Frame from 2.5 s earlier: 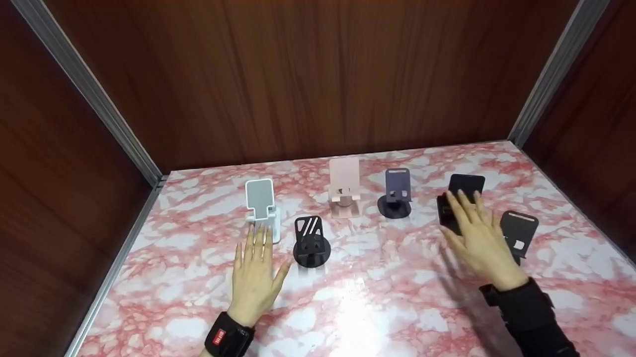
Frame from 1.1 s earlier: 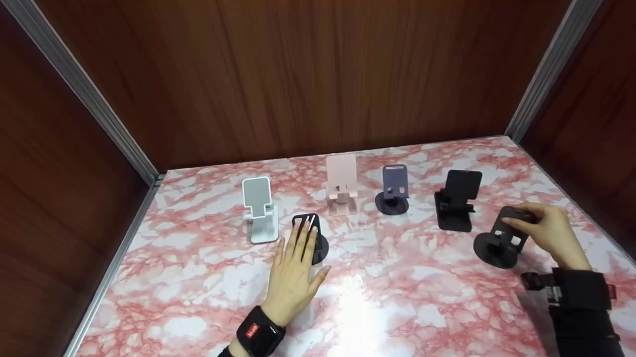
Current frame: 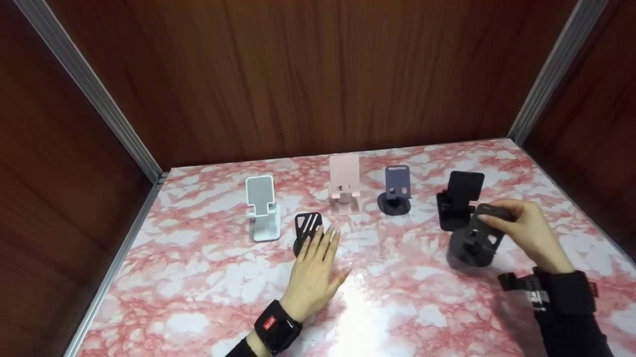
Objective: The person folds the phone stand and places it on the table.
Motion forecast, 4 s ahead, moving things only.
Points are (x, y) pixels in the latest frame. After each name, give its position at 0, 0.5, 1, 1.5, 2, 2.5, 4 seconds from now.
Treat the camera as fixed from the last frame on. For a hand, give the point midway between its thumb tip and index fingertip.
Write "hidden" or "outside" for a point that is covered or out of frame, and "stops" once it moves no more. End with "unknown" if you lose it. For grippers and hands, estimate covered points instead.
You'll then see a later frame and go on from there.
dark gray round-base phone stand: (480, 237) (434, 234) (401, 233) (378, 240) (369, 238) (366, 237) (368, 229)
left hand: (348, 247) (357, 244) (366, 239) (370, 245) (362, 246) (359, 244) (355, 235)
right hand: (484, 209) (434, 209) (400, 210) (377, 218) (375, 219) (383, 223) (385, 220)

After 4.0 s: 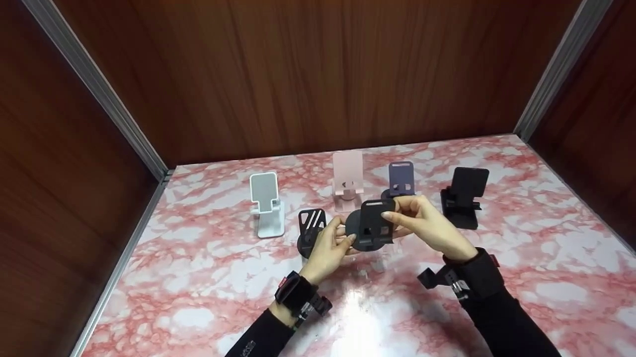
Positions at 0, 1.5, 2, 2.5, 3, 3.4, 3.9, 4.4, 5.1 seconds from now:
dark gray round-base phone stand: (371, 225) (376, 230) (377, 234) (378, 236) (373, 228) (371, 225) (369, 225) (370, 227) (370, 233)
right hand: (388, 216) (391, 227) (389, 232) (391, 233) (392, 218) (385, 218) (383, 218) (383, 217) (380, 224)

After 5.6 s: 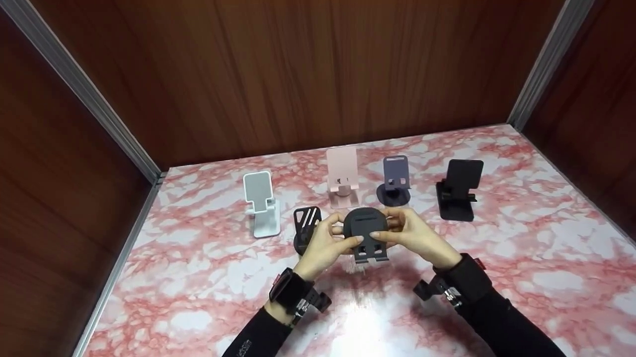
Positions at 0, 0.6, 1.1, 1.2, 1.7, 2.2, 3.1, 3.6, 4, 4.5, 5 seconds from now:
dark gray round-base phone stand: (366, 233) (368, 235) (378, 231) (380, 230) (389, 228) (401, 229) (410, 228) stops
left hand: (364, 230) (365, 230) (355, 212) (352, 210) (338, 214) (321, 216) unknown
right hand: (374, 225) (376, 227) (386, 221) (388, 220) (402, 215) (410, 220) (420, 215) (421, 223) (419, 219) (416, 211) (416, 195)

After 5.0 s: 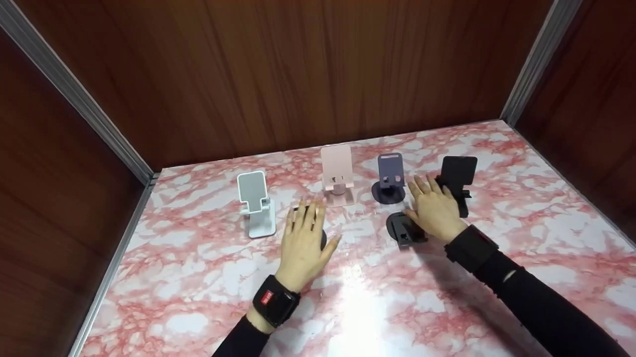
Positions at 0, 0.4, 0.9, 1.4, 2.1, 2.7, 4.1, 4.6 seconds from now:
purple round-base phone stand: (390, 178) (390, 178) (390, 178) (390, 178) (391, 181) (392, 179) (369, 200) (370, 202)
left hand: (337, 215) (360, 218) (375, 228) (380, 232) (378, 234) (377, 234) (359, 206) (361, 211)
right hand: (411, 192) (409, 180) (408, 168) (411, 166) (404, 177) (403, 170) (382, 192) (383, 193)

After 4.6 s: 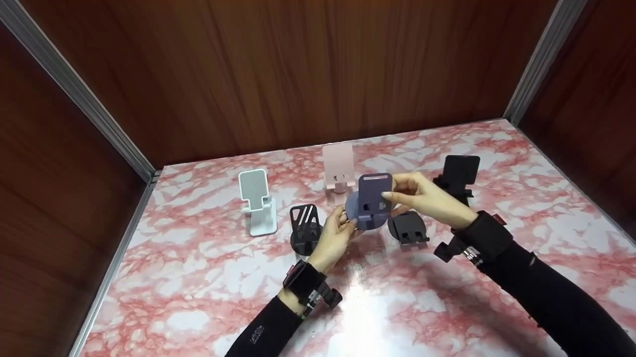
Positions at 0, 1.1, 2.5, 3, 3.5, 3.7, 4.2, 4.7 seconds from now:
purple round-base phone stand: (372, 201) (375, 205) (382, 220) (376, 214) (373, 208) (372, 208) (371, 210) (370, 215)
right hand: (384, 192) (398, 203) (398, 222) (397, 217) (399, 202) (393, 198) (386, 204) (384, 207)

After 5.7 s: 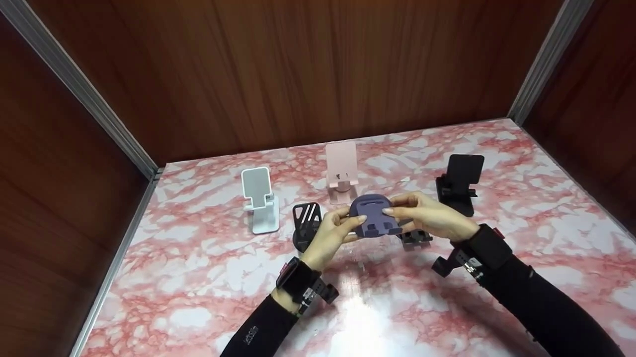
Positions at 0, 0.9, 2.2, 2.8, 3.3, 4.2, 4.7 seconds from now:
purple round-base phone stand: (374, 216) (372, 221) (375, 215) (370, 219) (369, 225) (368, 230) (368, 232)
left hand: (371, 212) (371, 217) (358, 196) (333, 201) (318, 208) (313, 208) (313, 208)
right hand: (386, 209) (383, 215) (385, 205) (379, 211) (376, 214) stops

